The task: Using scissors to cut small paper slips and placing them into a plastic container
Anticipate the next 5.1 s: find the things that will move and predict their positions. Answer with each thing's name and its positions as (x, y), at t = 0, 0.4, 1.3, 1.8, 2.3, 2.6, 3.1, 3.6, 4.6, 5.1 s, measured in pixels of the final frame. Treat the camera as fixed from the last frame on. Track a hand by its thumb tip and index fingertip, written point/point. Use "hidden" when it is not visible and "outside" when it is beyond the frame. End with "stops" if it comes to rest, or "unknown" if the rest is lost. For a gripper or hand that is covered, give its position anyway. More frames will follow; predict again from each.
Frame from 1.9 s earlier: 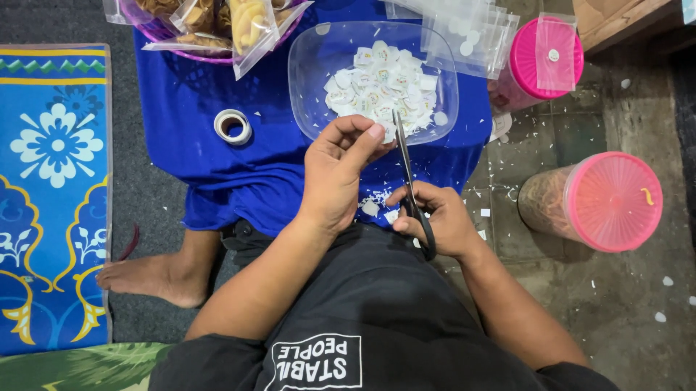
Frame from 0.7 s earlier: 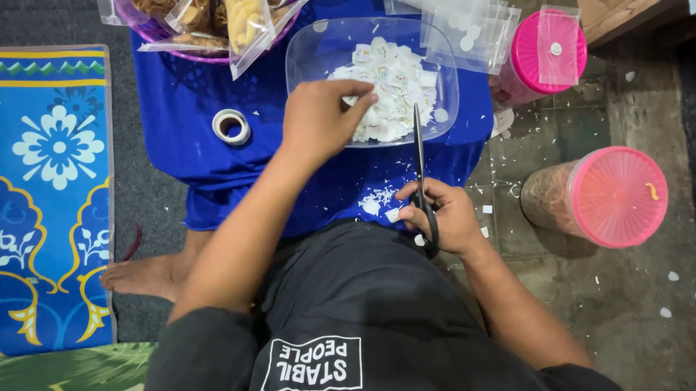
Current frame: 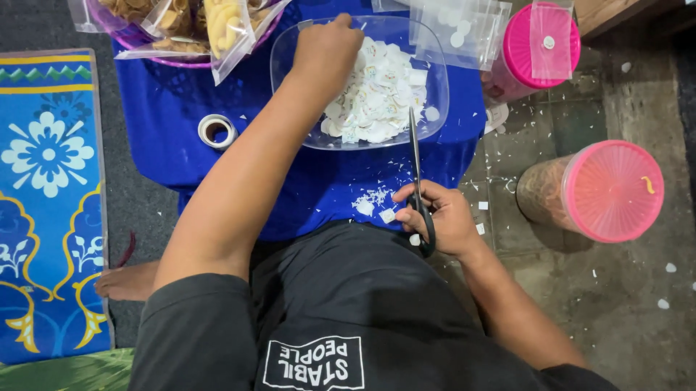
black-handled scissors: (418, 182) (418, 182) (417, 179) (407, 188) (402, 184) (404, 185) (410, 190) (408, 193) (410, 196) (414, 189)
small white paper slip with yellow mark: hidden hidden (366, 73) (384, 132) (381, 133) (384, 132) (383, 134) (378, 143) stops
left hand: (342, 44)/(346, 44) (347, 55)/(352, 48) (363, 80)/(362, 70) (372, 135)/(375, 132) (377, 124)/(376, 130) (380, 126)/(378, 130) (385, 136)/(381, 131) (381, 145)/(379, 141) (379, 161)/(379, 132) (377, 158)/(373, 127)
right hand: (397, 216)/(398, 201) (397, 216)/(398, 201) (395, 212)/(396, 196) (386, 234)/(385, 209) (381, 230)/(385, 206) (383, 232)/(386, 208) (395, 241)/(395, 212) (397, 244)/(397, 218) (403, 252)/(399, 224) (402, 237)/(401, 216)

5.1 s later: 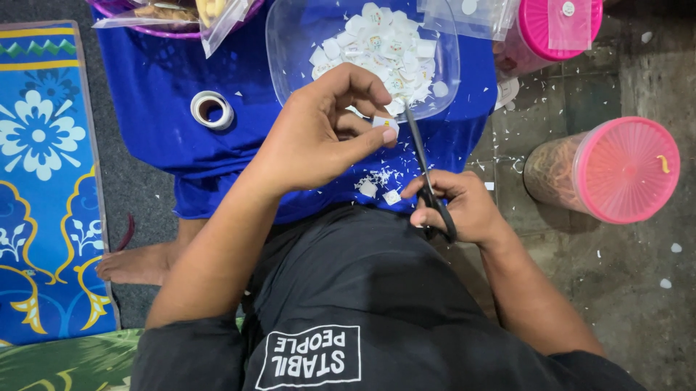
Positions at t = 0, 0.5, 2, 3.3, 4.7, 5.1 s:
black-handled scissors: (423, 171) (425, 164) (415, 173) (409, 180) (453, 162) (452, 153)
small white paper slip with yellow mark: (386, 126) (381, 112) (381, 111) (380, 141) hidden hidden
small white square paper slip: (391, 197) (391, 197) (391, 197) (391, 197) (394, 204) (397, 177)
left hand: (386, 137)/(383, 103) (384, 129)/(371, 106) (382, 124)/(369, 100) (373, 140)/(368, 80) (393, 213)/(390, 198) (390, 196)/(389, 188)
right hand: (410, 221)/(409, 199) (408, 215)/(407, 192) (402, 227)/(399, 200) (403, 236)/(401, 210) (423, 192)/(425, 176) (423, 183)/(425, 168)

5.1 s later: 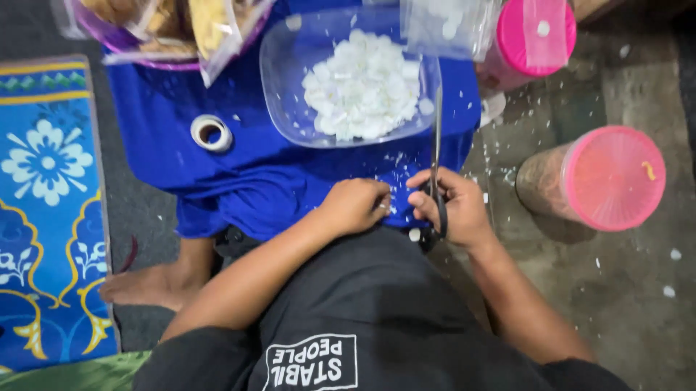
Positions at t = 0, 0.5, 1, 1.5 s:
black-handled scissors: (436, 168) (415, 181) (406, 184) (405, 181)
small white square paper slip: (387, 193) (382, 126) (379, 115) (384, 122)
left hand: (383, 211)/(382, 204) (379, 128)/(376, 115) (368, 113)/(363, 107) (371, 127)/(369, 114)
right hand: (410, 197)/(412, 183) (393, 215)/(396, 192) (389, 235)/(387, 204) (387, 227)/(386, 205)

